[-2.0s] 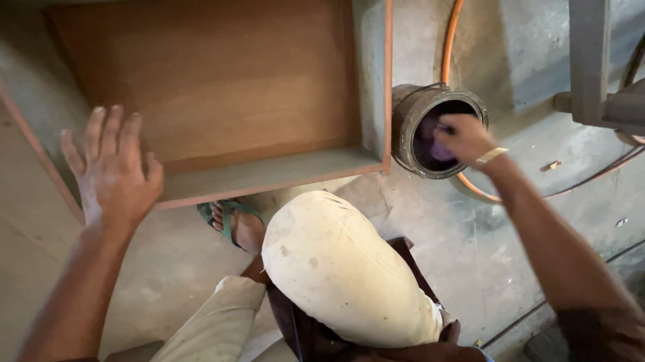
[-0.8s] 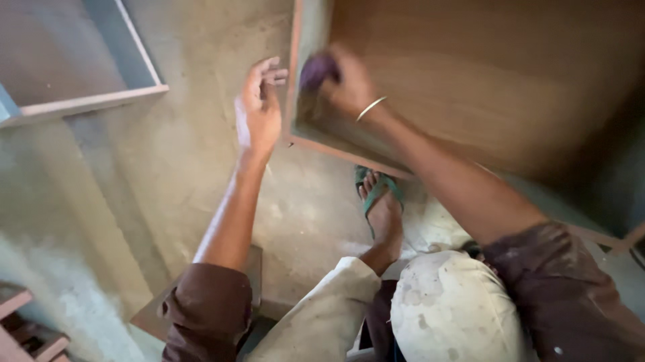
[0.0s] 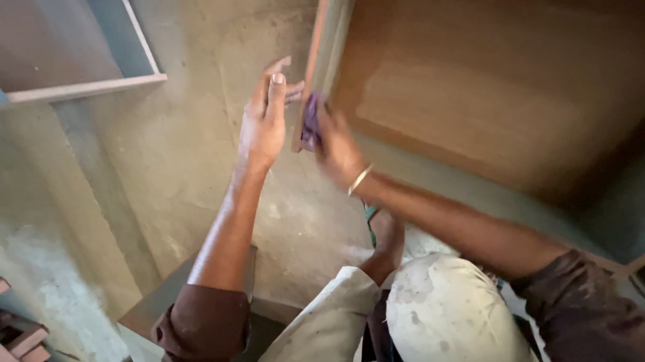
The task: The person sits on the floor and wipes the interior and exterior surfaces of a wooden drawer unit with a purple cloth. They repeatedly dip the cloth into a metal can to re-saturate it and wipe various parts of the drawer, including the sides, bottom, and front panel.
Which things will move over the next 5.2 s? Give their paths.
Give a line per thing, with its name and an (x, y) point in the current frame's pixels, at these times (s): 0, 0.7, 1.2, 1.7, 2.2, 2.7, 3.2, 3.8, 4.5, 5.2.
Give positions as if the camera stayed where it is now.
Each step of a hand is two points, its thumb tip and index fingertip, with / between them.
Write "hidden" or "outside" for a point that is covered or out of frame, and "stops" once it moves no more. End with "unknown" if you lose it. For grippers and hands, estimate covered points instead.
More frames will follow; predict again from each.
purple cloth: (311, 121) (325, 73) (334, 42) (340, 37) (346, 33) (371, 130) outside outside outside outside
wooden drawer with brown bottom and grey sides: (484, 90) (480, 83) (475, 78) (478, 85) (497, 115) stops
left hand: (278, 76)/(287, 60) (302, 94)/(301, 66) (299, 99)/(299, 61) (303, 93)/(311, 66) (304, 93)/(316, 74) (296, 88)/(300, 70) (312, 104)/(304, 63) (345, 107)/(348, 81) (408, 127)/(414, 103) (432, 121)/(438, 97)
right hand: (320, 115)/(326, 81) outside (340, 54)/(341, 25) (345, 27)/(347, 24) (354, 30)/(353, 32) (387, 123)/(374, 118) outside outside outside outside

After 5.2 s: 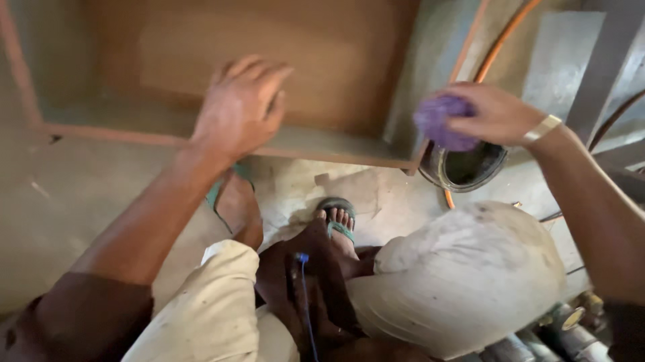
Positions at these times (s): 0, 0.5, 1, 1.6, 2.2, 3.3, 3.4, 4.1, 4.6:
purple cloth: (444, 122) (402, 101) hidden hidden hidden (519, 98) (529, 83) outside outside
wooden drawer with brown bottom and grey sides: (252, 50) (217, 44) (222, 49) (235, 49) (240, 41) (310, 52) (309, 49) (300, 16) (337, 2)
left hand: (277, 95)/(284, 69) (278, 104)/(282, 82) (287, 104)/(281, 89) (290, 103)/(284, 92) (292, 109)/(286, 99) (133, 1)/outside outside outside outside
right hand: (450, 127)/(440, 106) (398, 138)/(401, 132) (432, 96)/(430, 92) (382, 122)/(382, 122) (393, 119)/(394, 116) (535, 99)/(532, 84) (545, 83)/(540, 71) outside outside

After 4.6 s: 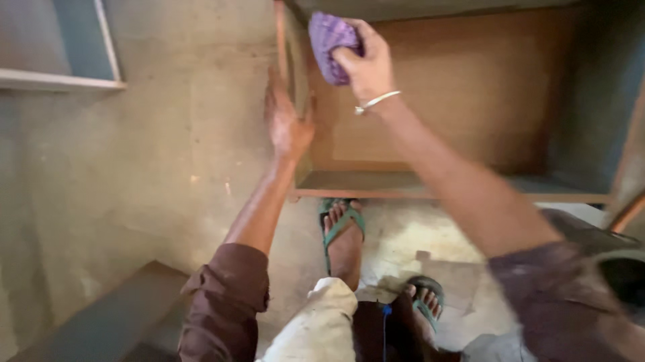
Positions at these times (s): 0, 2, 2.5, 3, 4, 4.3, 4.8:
purple cloth: (333, 46) outside hidden hidden outside outside (342, 8)
wooden drawer with brown bottom and grey sides: (443, 96) (472, 74) (470, 47) (455, 44) (481, 50) (472, 58) (478, 73)
left hand: (313, 97)/(270, 66) (353, 96)/(347, 49) (354, 85)/(345, 40) (346, 87)/(336, 45) (358, 89)/(350, 46) (351, 91)/(346, 47) (331, 82)/(311, 37)
right hand: (343, 48)/(343, 23) outside unknown

